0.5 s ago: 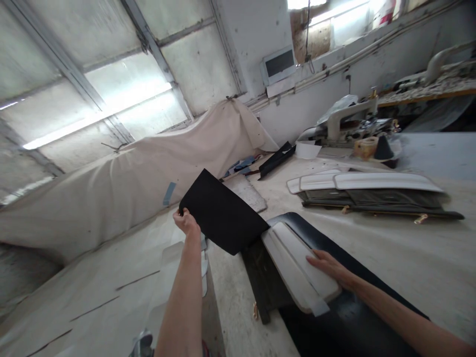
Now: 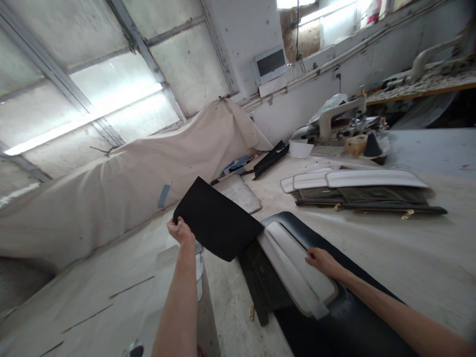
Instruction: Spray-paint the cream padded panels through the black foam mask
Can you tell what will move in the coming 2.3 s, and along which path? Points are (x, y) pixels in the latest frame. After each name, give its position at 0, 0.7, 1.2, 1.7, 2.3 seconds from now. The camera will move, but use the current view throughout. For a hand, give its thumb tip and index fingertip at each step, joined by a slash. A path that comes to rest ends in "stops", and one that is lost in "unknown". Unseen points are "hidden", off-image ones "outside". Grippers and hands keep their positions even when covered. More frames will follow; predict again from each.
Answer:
black foam mask sheet: (216, 220) (216, 217) (218, 218) (215, 218) (273, 295)
cream padded panel with olive fabric flap: (293, 269) (296, 263) (296, 268) (299, 261) (304, 260)
left hand: (180, 216)/(176, 216) (183, 217)/(179, 216) (183, 217)/(179, 216) (179, 218)/(175, 218) (250, 317)/(252, 314)
right hand: (308, 259)/(310, 263) (313, 258)/(314, 254) (303, 259)/(301, 253) (292, 256)/(294, 256) (296, 254)/(299, 253)

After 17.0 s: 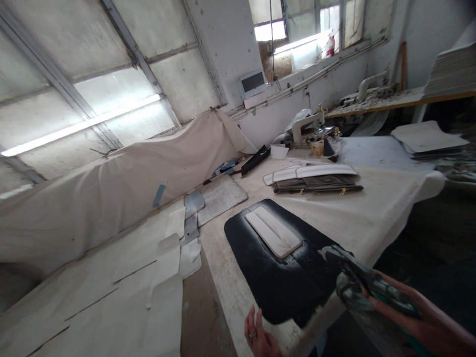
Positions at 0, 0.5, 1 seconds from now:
metal paint spray gun: hidden (351, 281) (365, 293)

